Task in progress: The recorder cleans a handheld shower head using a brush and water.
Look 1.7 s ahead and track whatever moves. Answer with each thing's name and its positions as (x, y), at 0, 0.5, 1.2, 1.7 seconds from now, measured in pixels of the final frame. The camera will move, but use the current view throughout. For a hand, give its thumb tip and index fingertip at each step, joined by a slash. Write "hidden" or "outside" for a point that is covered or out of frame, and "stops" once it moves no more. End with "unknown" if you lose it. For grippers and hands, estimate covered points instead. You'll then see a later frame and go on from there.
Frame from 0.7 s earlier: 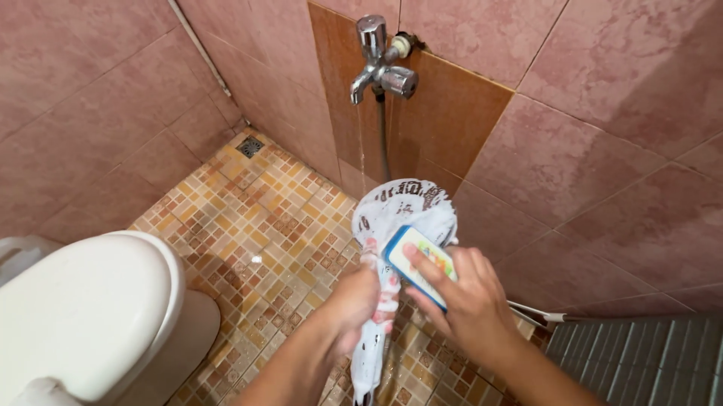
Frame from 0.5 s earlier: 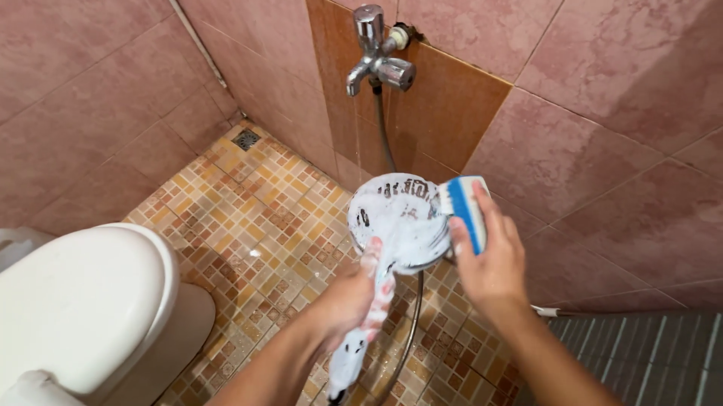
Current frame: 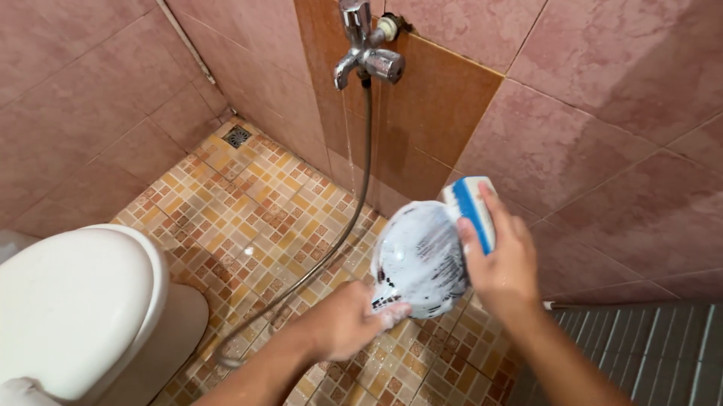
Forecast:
soapy chrome shower head: (415, 266) (408, 288) (429, 246) (425, 246)
blue and white scrub brush: (472, 214) (415, 247) (493, 230) (495, 232)
metal shower hose: (333, 250) (387, 196) (385, 220) (387, 179)
left hand: (401, 305)/(385, 328) (397, 315)/(373, 307) (412, 293)/(386, 301) (405, 277)/(384, 315)
right hand: (464, 223)/(485, 183) (414, 280)/(388, 230) (475, 242)/(505, 204) (486, 237)/(514, 206)

